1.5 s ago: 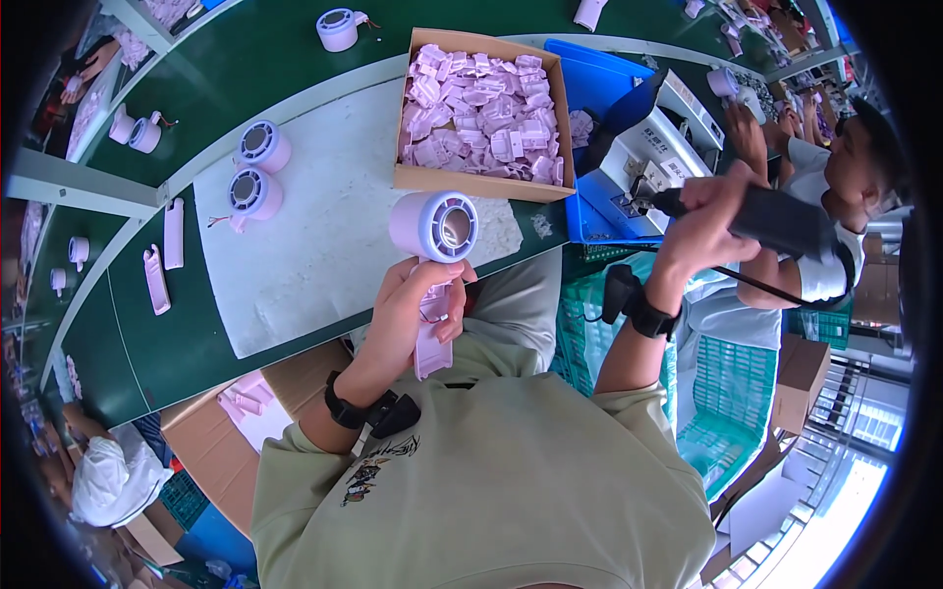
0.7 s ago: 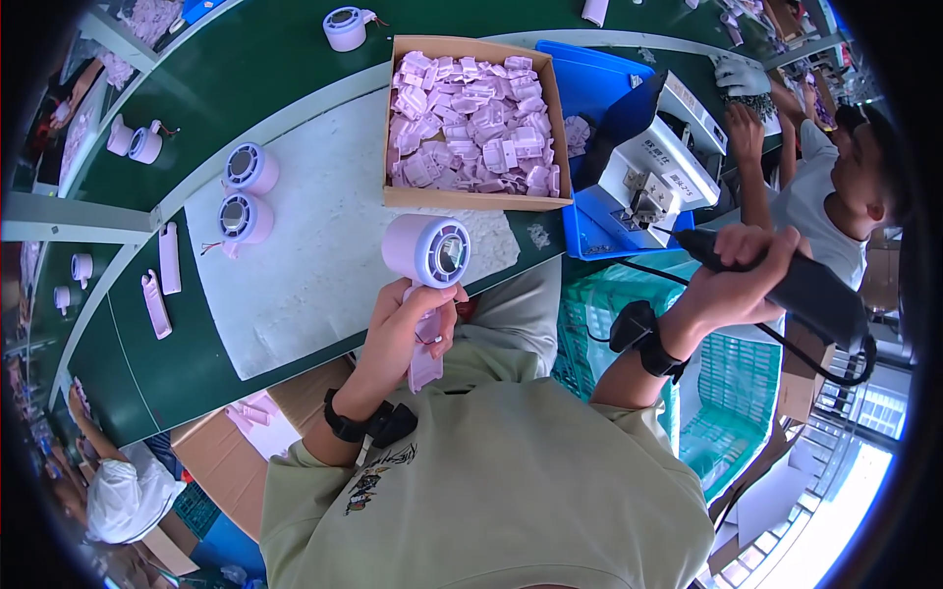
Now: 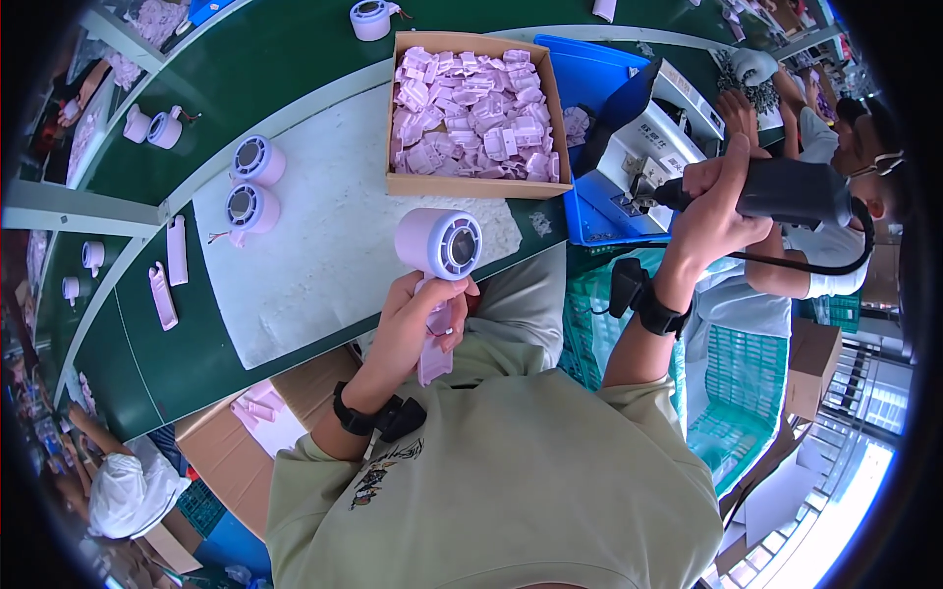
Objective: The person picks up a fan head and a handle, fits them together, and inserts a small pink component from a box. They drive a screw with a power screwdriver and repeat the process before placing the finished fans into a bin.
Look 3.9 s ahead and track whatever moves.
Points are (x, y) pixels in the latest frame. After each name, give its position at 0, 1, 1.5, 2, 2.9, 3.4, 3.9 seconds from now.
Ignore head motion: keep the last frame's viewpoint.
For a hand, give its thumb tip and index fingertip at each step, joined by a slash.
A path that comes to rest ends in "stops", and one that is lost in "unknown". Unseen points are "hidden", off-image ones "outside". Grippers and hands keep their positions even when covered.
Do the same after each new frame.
black power screwdriver: (766, 191) (696, 325) (685, 339) (763, 322) (718, 157) (680, 77) (680, 77)
pink handheld fan: (438, 280) (477, 259) (485, 269) (398, 178) (320, 14) stops
lilac fan head: (165, 130) (165, 130) (165, 130) (165, 130) (165, 130) (165, 130) (262, 69)
pink fan handle: (177, 250) (177, 250) (177, 250) (177, 250) (177, 250) (172, 237) (299, 374)
left hand: (458, 280)/(473, 298) (500, 247)/(521, 270) (509, 261)/(522, 281) (430, 181)/(443, 203) (165, 186)/(159, 187) (176, 237)/(159, 216) (280, 360)/(290, 327)
right hand: (736, 143)/(732, 148) (750, 313)/(716, 287) (723, 341)/(703, 306) (812, 336)/(803, 301) (675, 139)/(696, 126) (320, 23)/outside (276, 66)/(248, 60)

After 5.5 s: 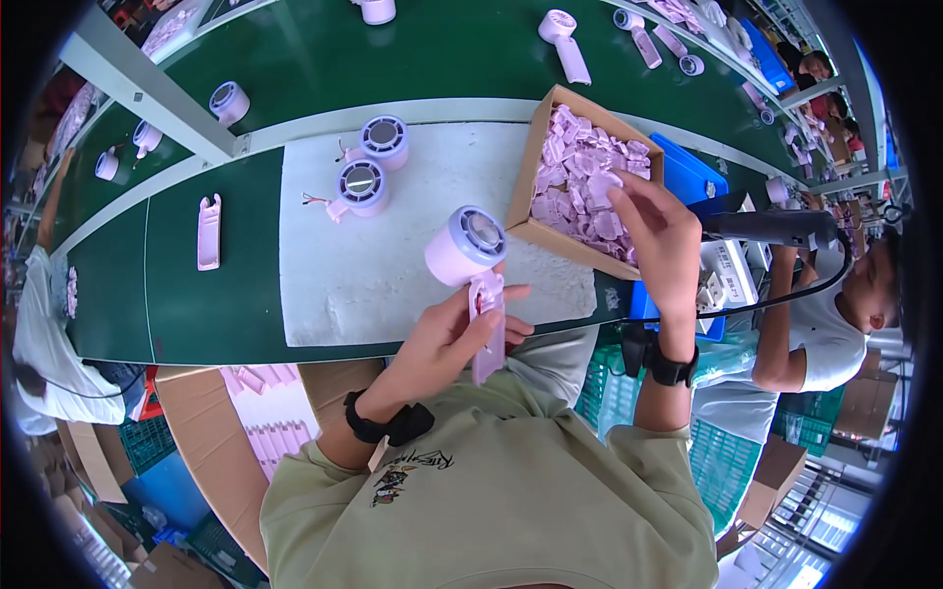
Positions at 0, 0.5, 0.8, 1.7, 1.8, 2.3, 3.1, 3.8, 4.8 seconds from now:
black power screwdriver: (769, 228) (769, 228) (769, 228) (769, 228) (769, 228) (769, 228) (769, 228) (784, 238) (773, 387)
lilac fan head: (466, 244) (490, 231) (502, 254) (500, 253) (504, 250) (504, 266) (504, 258) (493, 258) (584, 282)
pink fan handle: (488, 330) (518, 330) (514, 344) (528, 335) (534, 336) (535, 336) (536, 323) (514, 353) (557, 371)
small pink plastic component: (604, 184) (507, 289) (514, 315) (520, 306) (521, 309) (526, 309) (526, 298) (481, 318) (563, 342)
left hand: (491, 309)/(504, 263) (517, 313)/(522, 271) (514, 327)/(542, 280) (530, 282)/(553, 286) (527, 278)/(547, 289) (530, 295)/(540, 290) (523, 277)/(551, 288) (477, 288)/(507, 296) (583, 318)/(590, 338)
right hand: (612, 206)/(615, 180) (534, 314)/(526, 283) (534, 338)/(526, 314) (533, 310)/(491, 328) (565, 298)/(499, 316) (569, 289)/(498, 306) (506, 335)/(495, 329) (766, 228)/(804, 242) (799, 372)/(792, 345)

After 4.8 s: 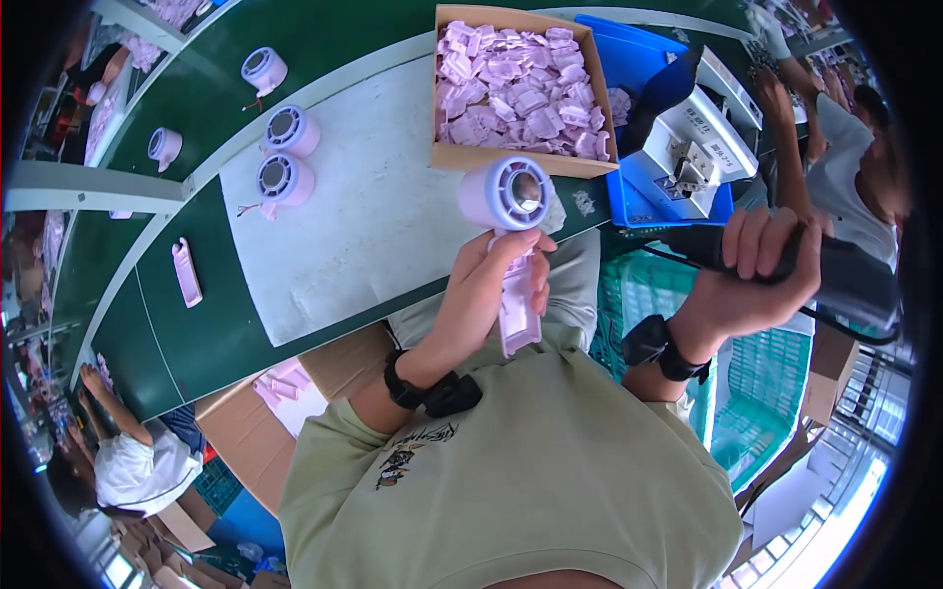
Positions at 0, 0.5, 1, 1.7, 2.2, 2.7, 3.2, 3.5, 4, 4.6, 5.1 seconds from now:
black power screwdriver: (796, 265) (743, 300) (729, 300) (800, 215) (776, 199) (710, 62) stops
lilac fan head: (505, 194) (510, 191) (524, 197) outside outside stops
lilac fan head: (264, 68) (264, 68) (264, 68) (264, 68) (327, 48) (491, 81) (389, 243) (481, 193) (504, 159) (441, 214) (279, 252)
pink fan handle: (516, 302) (530, 304) (534, 309) (364, 57) outside stops
pink fan handle: (186, 272) (186, 272) (186, 272) (186, 272) (186, 272) (186, 272) (186, 272) (176, 273) (274, 288) (460, 294) (412, 293)
small pink plastic component: (516, 268) (533, 258) (540, 266) hidden hidden hidden hidden hidden hidden hidden hidden
left hand: (526, 235)/(549, 254) (538, 221)/(563, 244) (553, 231)/(569, 257) (387, 13)/(392, 43) (348, 34)/(328, 18) (457, 162)/(500, 80) (401, 278)/(403, 230) (179, 251)/(158, 249) (285, 274)/(280, 251) (470, 261)/(495, 255) (356, 266)/(429, 209)
right hand: (823, 240)/(804, 204) (791, 302)/(781, 256) (783, 297)/(763, 255) (760, 211)/(742, 187) (714, 175)/(715, 163) (594, 185)/(669, 122) (501, 198)/(487, 145) (562, 172)/(536, 136) (570, 162)/(544, 123) (519, 186)/(500, 170) (507, 117)/(505, 93)

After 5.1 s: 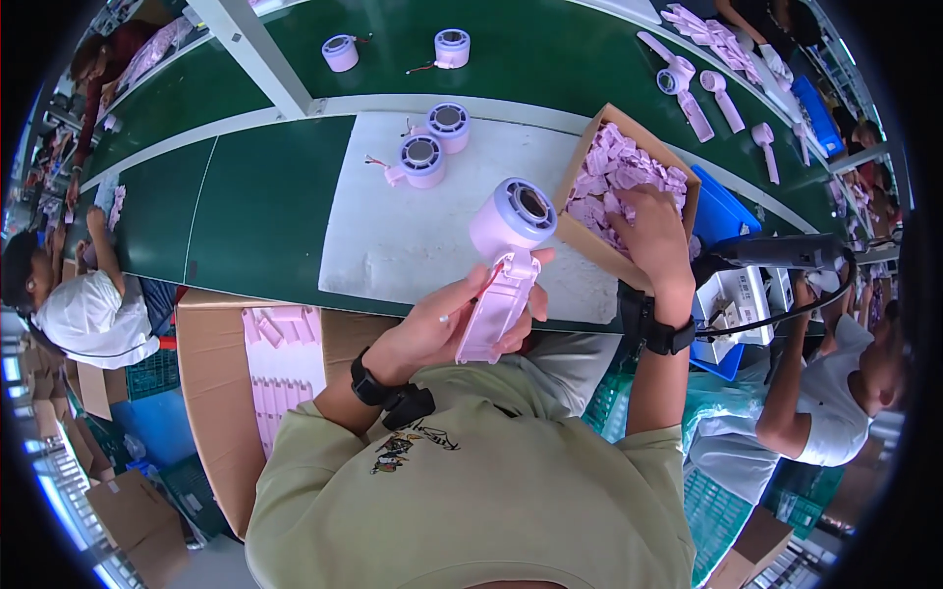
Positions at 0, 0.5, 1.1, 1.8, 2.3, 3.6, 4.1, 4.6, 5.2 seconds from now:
black power screwdriver: (778, 252) (778, 252) (778, 252) (778, 252) (778, 252) (798, 361) (795, 369) (798, 399) (801, 400)
lilac fan head: (514, 218) (495, 208) (503, 237) (500, 246) (475, 193) (564, 269) (559, 266) stops
pink fan handle: (495, 309) (500, 292) (499, 317) (517, 318) (496, 292) (517, 346) (514, 343) stops
small pink plastic component: hidden (612, 199) (499, 280) (521, 289) (496, 252) (553, 316) stops
left hand: (483, 263)/(548, 255) (501, 274)/(531, 248) (506, 292)/(528, 289) (516, 277)/(545, 270) (483, 216)/(529, 223) (561, 297)/(575, 315) stops
right hand: (614, 218)/(621, 198) (612, 218)/(615, 195) (517, 285)/(512, 266) (526, 306)/(511, 319) (716, 257)/(783, 282) (786, 322)/(788, 321) (787, 323)/(788, 325) (798, 357)/(802, 358) (797, 352)/(800, 351)

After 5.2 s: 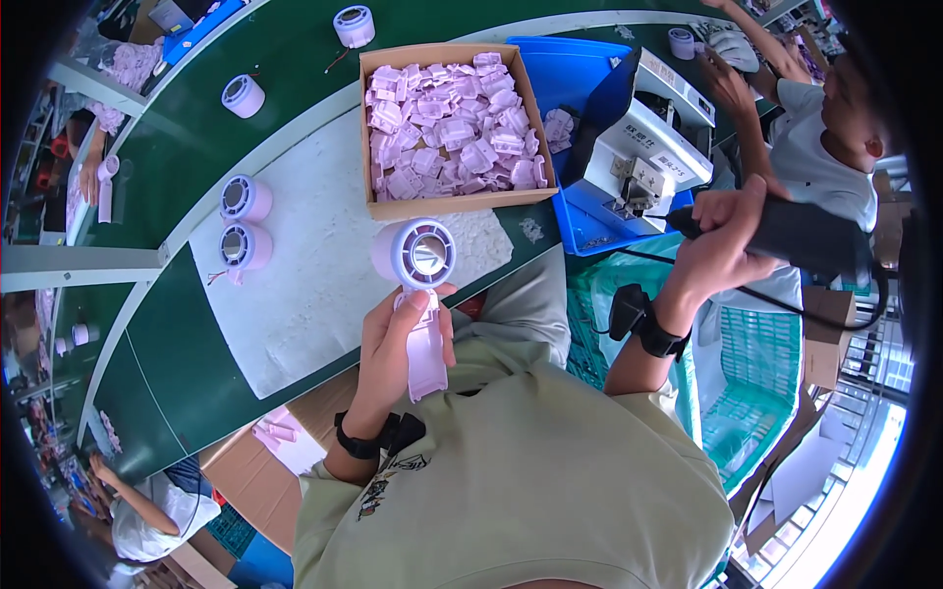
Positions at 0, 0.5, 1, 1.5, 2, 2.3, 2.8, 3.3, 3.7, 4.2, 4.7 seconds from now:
black power screwdriver: (788, 231) (771, 201) (719, 326) (675, 362) (638, 369) (633, 365) (746, 232) (725, 157) (655, 41) stops
lilac fan head: (423, 247) (427, 251) (449, 236) (455, 243) (451, 247) (440, 234) (238, 73) (205, 91) (205, 91) (205, 91) hidden
pink fan handle: (429, 346) (432, 348) (488, 324) (497, 324) (498, 329) (496, 319) (265, 119) (280, 102) (280, 102) (280, 102) hidden
small pink plastic component: (431, 310) (434, 312) (479, 290) (488, 292) (488, 295) (482, 284) hidden hidden hidden hidden hidden
right hand: (752, 175)/(756, 170) (729, 148)/(730, 144) (769, 297)/(759, 254) (735, 357)/(739, 283) (683, 341)/(680, 287) (710, 361)/(723, 278) (682, 211)/(684, 180) (677, 162)/(703, 139) (692, 294)/(695, 277) (767, 391)/(776, 404) (674, 383)/(699, 367)

